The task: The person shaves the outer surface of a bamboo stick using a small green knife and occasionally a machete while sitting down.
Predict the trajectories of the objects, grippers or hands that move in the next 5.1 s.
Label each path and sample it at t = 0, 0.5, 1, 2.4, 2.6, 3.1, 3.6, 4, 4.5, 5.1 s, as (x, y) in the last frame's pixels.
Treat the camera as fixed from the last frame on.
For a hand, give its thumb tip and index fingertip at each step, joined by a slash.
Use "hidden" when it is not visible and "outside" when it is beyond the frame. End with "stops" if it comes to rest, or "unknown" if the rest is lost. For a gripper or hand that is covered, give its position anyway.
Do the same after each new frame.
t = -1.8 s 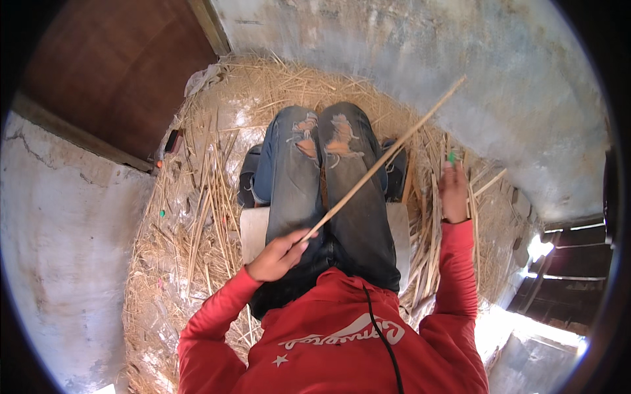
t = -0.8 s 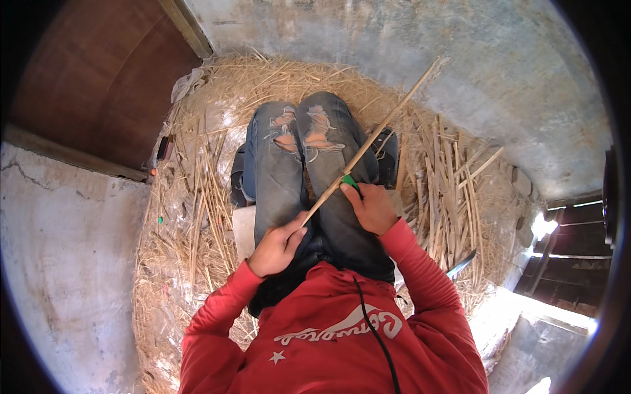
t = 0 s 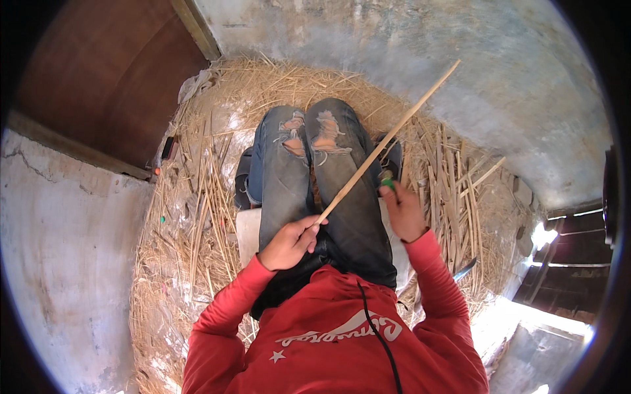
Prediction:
long bamboo stick: (386, 141) (396, 137) (371, 162) (362, 167) (360, 165) (362, 166) (375, 168) (395, 141) (396, 138) (371, 163)
small green knife: (387, 183) (359, 193) (357, 191) (408, 165) (388, 156) (422, 137) (509, 150) (377, 196) (358, 197) (349, 205)
left hand: (317, 229)/(326, 224) (328, 217)/(334, 208) (290, 256)/(294, 239) (258, 256)/(271, 255) (254, 253)/(267, 251) (255, 253)/(266, 251) (270, 253)/(277, 261) (323, 225)/(319, 238) (331, 215)/(325, 226) (290, 256)/(283, 263)
right hand: (382, 189)/(385, 192) (357, 199)/(369, 210) (353, 194)/(362, 204) (384, 167)/(395, 156) (378, 156)/(383, 143) (408, 132)/(406, 139) (503, 142)/(501, 143) (376, 199)/(380, 205) (354, 202)/(367, 211) (343, 212)/(359, 215)

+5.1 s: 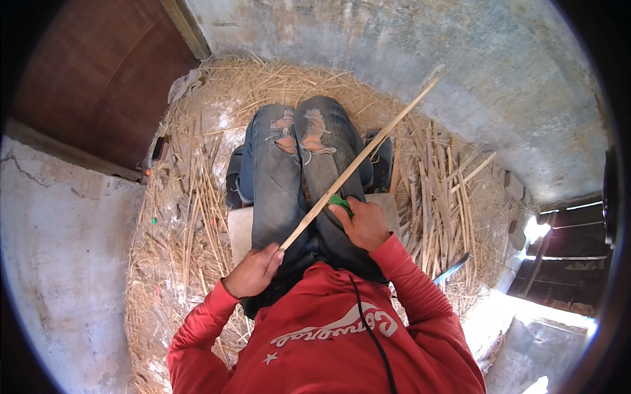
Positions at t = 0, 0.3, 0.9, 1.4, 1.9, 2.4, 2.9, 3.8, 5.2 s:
long bamboo stick: (360, 160) (342, 183) (348, 177) (348, 176) (371, 171) (383, 139) (389, 130) (342, 182) (347, 169)
small green knife: (338, 202) (344, 197) (381, 196) (375, 164) (454, 151) (411, 181) (351, 190) (353, 188) (410, 139)
left hand: (281, 254)/(274, 262) (255, 285)/(250, 291) (249, 273)/(245, 287) (241, 262)/(238, 275) (266, 252)/(265, 257) (311, 219)/(308, 234) (320, 208)/(319, 224) (250, 280)/(248, 295) (237, 251)/(236, 261)
right hand: (333, 209)/(349, 212) (341, 200)/(358, 205) (372, 218)/(385, 212) (364, 165)/(364, 158) (462, 134)/(459, 133) (404, 185)/(399, 197) (348, 196)/(360, 210) (346, 192)/(364, 199) (392, 132)/(390, 138)

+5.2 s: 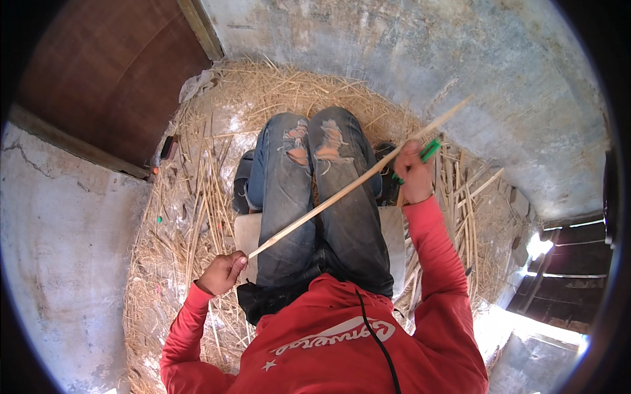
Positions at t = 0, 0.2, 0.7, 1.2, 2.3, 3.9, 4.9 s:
long bamboo stick: (359, 181) (361, 176) (386, 147) (393, 142) (349, 184) (369, 181) (396, 144)
small green knife: (423, 155) (464, 155) (376, 194) (356, 199) (374, 202) (505, 168) (359, 204)
left hand: (245, 258)/(243, 267) (252, 258)/(251, 271) (312, 226)/(310, 244) (324, 222)/(319, 230) (252, 285)/(251, 293) (270, 265)/(266, 270) (328, 225)/(320, 235)
right hand: (405, 147)/(403, 153) (465, 136)/(457, 132) (376, 201)/(379, 210) (352, 205)/(364, 214) (369, 215)/(383, 214) (501, 152)/(500, 150) (355, 209)/(368, 216)

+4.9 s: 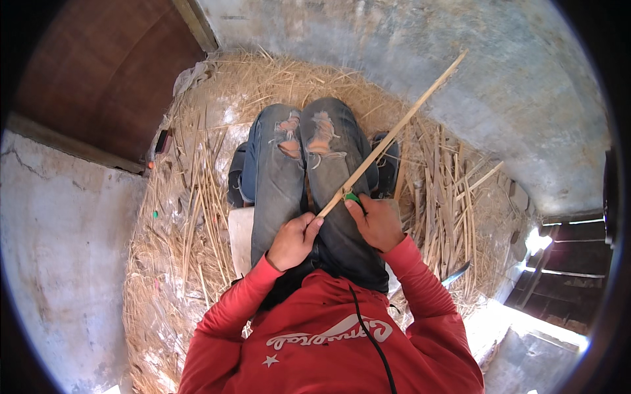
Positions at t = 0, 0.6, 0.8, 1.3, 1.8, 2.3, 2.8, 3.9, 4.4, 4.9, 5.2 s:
long bamboo stick: (390, 136) (364, 159) (347, 186) (351, 184) (357, 185) (360, 183) (391, 150) (356, 183) (352, 181) stops
small green knife: (352, 198) (348, 195) (368, 175) (398, 186) (393, 162) (460, 162) (366, 197) (350, 206) (373, 188) (385, 171) (407, 148)
thin bamboo shaving: hidden hidden (313, 230) (313, 230) (375, 109) hidden hidden hidden hidden hidden hidden
thin bamboo shaving: hidden hidden hidden hidden hidden hidden hidden (339, 219) (337, 208) (369, 146) (387, 110)
left hand: (320, 219)/(313, 230) (285, 259)/(280, 263) (255, 288)/(251, 293) (245, 275)/(243, 282) (249, 270)/(246, 275) (254, 265)/(250, 270) (311, 237)/(312, 240) (272, 281)/(269, 279) (257, 281)/(255, 283) (254, 267)/(252, 265) (255, 264)/(251, 257)
right hand: (348, 203)/(362, 210) (342, 202)/(355, 205) (357, 187)/(372, 192) (379, 198)/(394, 194) (374, 169)/(373, 166) (470, 146)/(462, 140) (366, 205)/(372, 211) (346, 211)/(359, 214) (369, 195)/(377, 205) (377, 169)/(375, 158) (387, 147)/(385, 150)

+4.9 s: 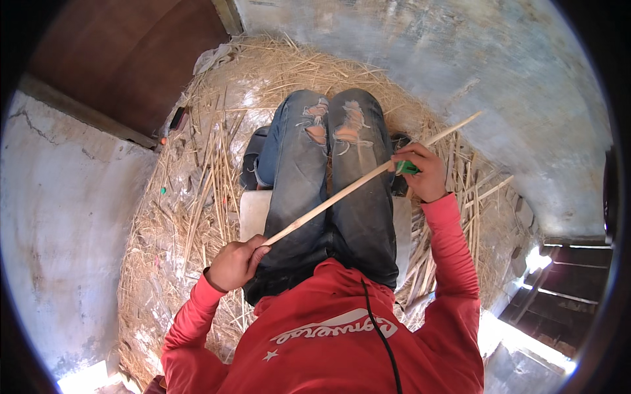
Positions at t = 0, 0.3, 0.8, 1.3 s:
long bamboo stick: (374, 173) (374, 172) (395, 174) (395, 158)
small green knife: (406, 167) (428, 148) (471, 154) (452, 166)
thin bamboo shaving: (393, 142) (413, 109) (461, 144) hidden
left hand: (267, 250)/(264, 248) (268, 247)/(265, 239) (286, 241)/(287, 229) (309, 235)/(309, 230)
right hand: (398, 165)/(399, 153) (410, 145)/(407, 148) (481, 141)/(484, 142) (445, 166)/(443, 171)

